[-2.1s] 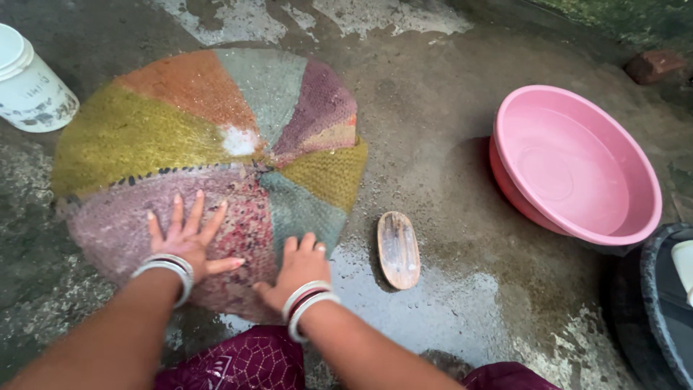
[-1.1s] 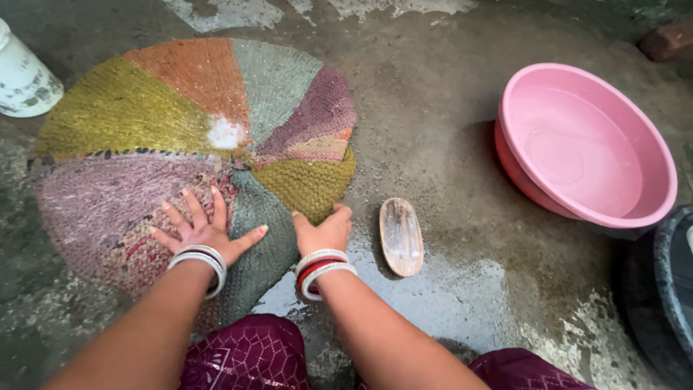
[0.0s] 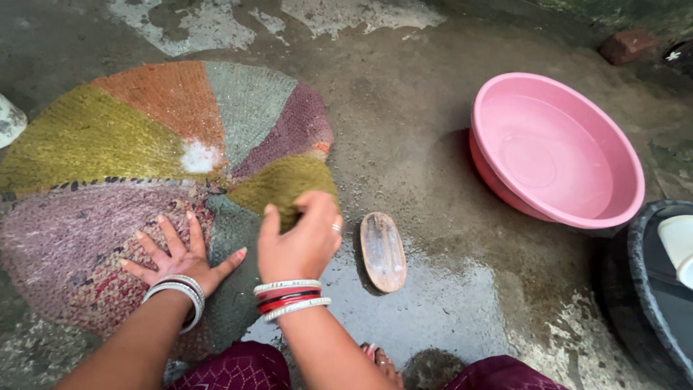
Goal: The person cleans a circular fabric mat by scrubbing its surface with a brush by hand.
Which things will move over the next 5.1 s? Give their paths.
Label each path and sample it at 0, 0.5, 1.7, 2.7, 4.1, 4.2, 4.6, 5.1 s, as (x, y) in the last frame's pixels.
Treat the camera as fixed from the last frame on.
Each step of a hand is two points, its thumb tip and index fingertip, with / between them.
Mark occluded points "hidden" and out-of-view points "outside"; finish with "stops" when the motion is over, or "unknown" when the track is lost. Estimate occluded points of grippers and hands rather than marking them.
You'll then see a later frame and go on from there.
round multicolored fabric mat: (195, 190) (201, 190) (214, 189) (281, 190) (281, 190) (281, 190) (232, 188) (214, 179)
left hand: (246, 257)/(190, 214) (246, 263)/(190, 219) (294, 243)/(249, 203) (325, 266)/(285, 211) (340, 261)/(313, 212) (343, 257)/(313, 209) (357, 251)/(323, 202) (360, 262)/(332, 210)
right hand: (273, 213)/(308, 202) (330, 185)/(352, 160) (337, 176)/(361, 158) (399, 185)/(407, 140) (435, 178)/(429, 126) (444, 174)/(434, 127) (351, 165)/(366, 147) (352, 159)/(343, 164)

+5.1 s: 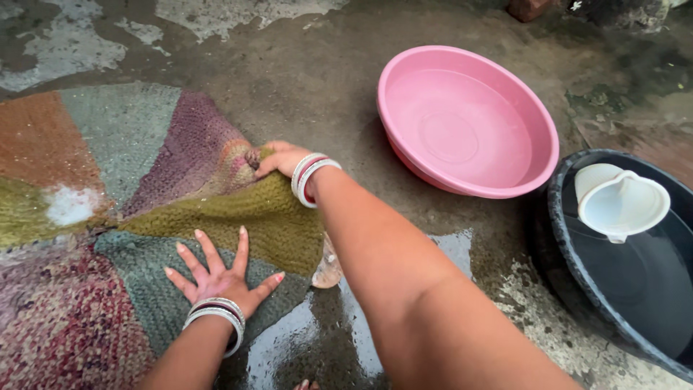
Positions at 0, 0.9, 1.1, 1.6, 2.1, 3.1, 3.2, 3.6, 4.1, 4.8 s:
round multicolored fabric mat: (108, 222) (162, 198) stops
oval scrub brush: (327, 263) (327, 263) (327, 257) (328, 242) (365, 199) (160, 293) (193, 247) (153, 272) (122, 258) (195, 226)
left hand: (283, 278)/(242, 229) (271, 290)/(236, 239) (268, 305)/(234, 248) (266, 306)/(229, 250) (261, 308)/(226, 252) (129, 368)/(141, 296) (123, 366)/(140, 293) (137, 347)/(129, 254) (123, 367)/(113, 263) (119, 341)/(141, 255)
right hand: (253, 169)/(247, 176) (324, 212)/(339, 175) (331, 203)/(350, 203) (320, 249)/(340, 203) (343, 209)/(364, 207) (171, 328)/(157, 269) (203, 277)/(194, 226) (164, 305)/(154, 253) (130, 292)/(121, 242) (194, 251)/(192, 208)

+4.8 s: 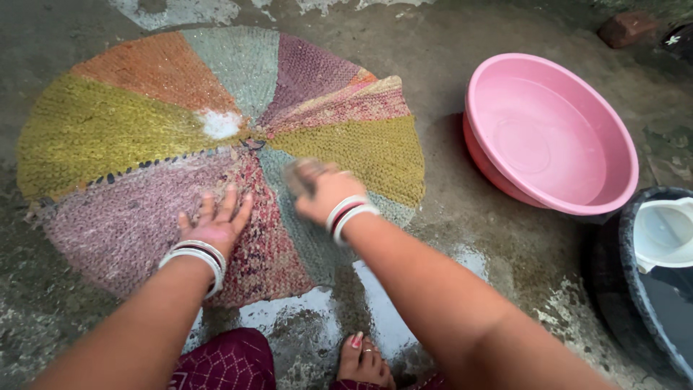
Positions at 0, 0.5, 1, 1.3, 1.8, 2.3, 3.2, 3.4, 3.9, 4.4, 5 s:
oval scrub brush: (303, 180) (317, 196) (294, 210) (322, 194) (333, 191) (365, 187) (328, 214) (348, 201) (356, 200) (377, 195) (362, 201)
left hand: (218, 265)/(246, 196) (238, 231)/(259, 199) (238, 230)/(259, 200) (239, 229)/(262, 200) (239, 229)/(261, 201) (239, 228)/(260, 200) (236, 229)/(262, 200) (236, 228)/(262, 202) (237, 227)/(263, 203) (232, 231)/(263, 201) (232, 230)/(261, 202)
right hand: (301, 202)/(301, 163) (320, 218)/(319, 179) (300, 235)/(299, 192) (317, 219)/(328, 177) (324, 214)/(338, 172) (351, 206)/(372, 170) (330, 239)/(332, 195) (340, 227)/(352, 185) (347, 224)/(360, 181) (364, 214)/(379, 172) (358, 226)/(366, 181)

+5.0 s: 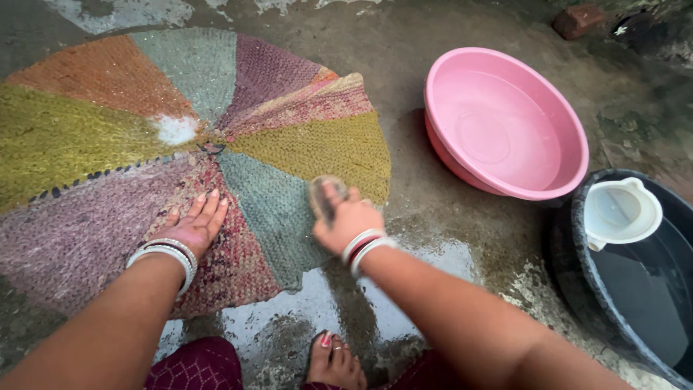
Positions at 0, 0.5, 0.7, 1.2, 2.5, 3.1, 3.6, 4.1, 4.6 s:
oval scrub brush: (327, 199) (337, 200) (277, 261) (297, 234) (321, 229) (348, 204) (330, 227) (309, 232) (282, 241)
left hand: (194, 237)/(225, 205) (196, 236)/(224, 206) (198, 236)/(225, 206) (199, 236)/(226, 204) (251, 260)/(219, 195) (252, 265)/(216, 197) (254, 261)/(219, 195) (254, 260)/(220, 195) (239, 276)/(225, 198)
right hand: (321, 224)/(329, 178) (327, 220)/(335, 177) (285, 296)/(276, 241) (299, 266)/(301, 214) (328, 253)/(324, 207) (344, 225)/(351, 184) (335, 250)/(334, 212) (319, 258)/(311, 213) (290, 270)/(280, 217)

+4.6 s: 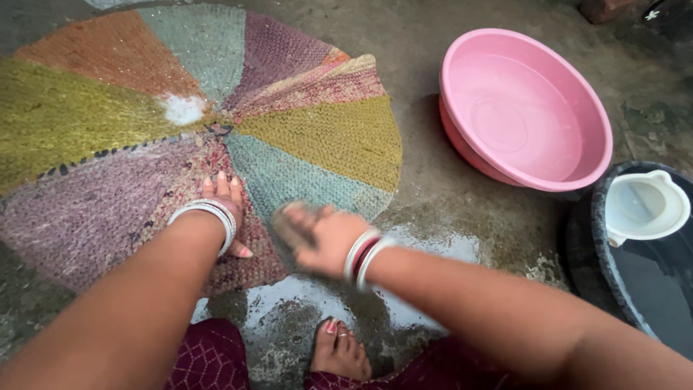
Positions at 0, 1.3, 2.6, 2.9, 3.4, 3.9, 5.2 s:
oval scrub brush: (292, 226) (348, 171) (253, 240) (336, 182) (294, 212) (285, 217) (438, 235)
left hand: (248, 260)/(235, 181) (233, 263)/(232, 181) (235, 263)/(233, 182) (234, 264)/(234, 181) (238, 264)/(236, 183) (238, 263)/(236, 183) (257, 226)/(218, 184)
right hand: (300, 256)/(291, 202) (334, 195)/(347, 150) (281, 273)/(281, 211) (333, 211)/(339, 162) (319, 239)/(312, 184) (310, 244)/(307, 195) (304, 237)/(322, 182)

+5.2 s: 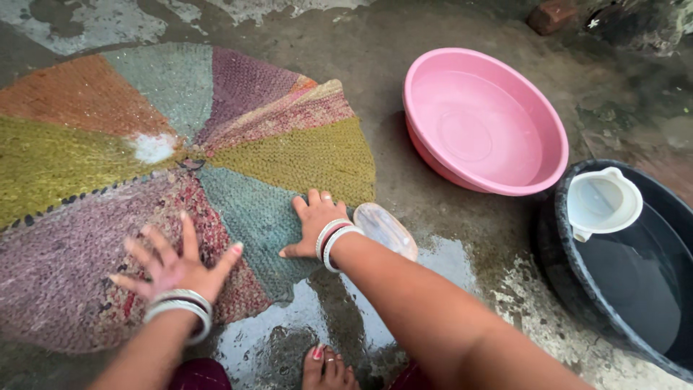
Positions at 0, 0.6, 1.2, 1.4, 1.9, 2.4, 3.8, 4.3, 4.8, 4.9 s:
round multicolored fabric mat: (181, 173) (181, 170) (165, 170) (160, 174) stops
oval scrub brush: (386, 232) (386, 232) (386, 232) (386, 232) (362, 260) (277, 209) (264, 216) (246, 231) (217, 255) (274, 212)
left hand: (237, 252)/(195, 214) (194, 273)/(174, 216) (112, 260)/(99, 211) (147, 237)/(126, 198) (247, 258)/(208, 211) (236, 259)/(206, 214) (234, 317)/(209, 224) stops
right hand: (283, 258)/(298, 203) (241, 290)/(279, 232) (170, 348)/(215, 272) (292, 349)/(252, 289) (364, 297)/(329, 254) (262, 241)/(235, 218) (282, 237)/(288, 189) (271, 254)/(271, 203) (255, 283)/(250, 224) (288, 234)/(298, 186)

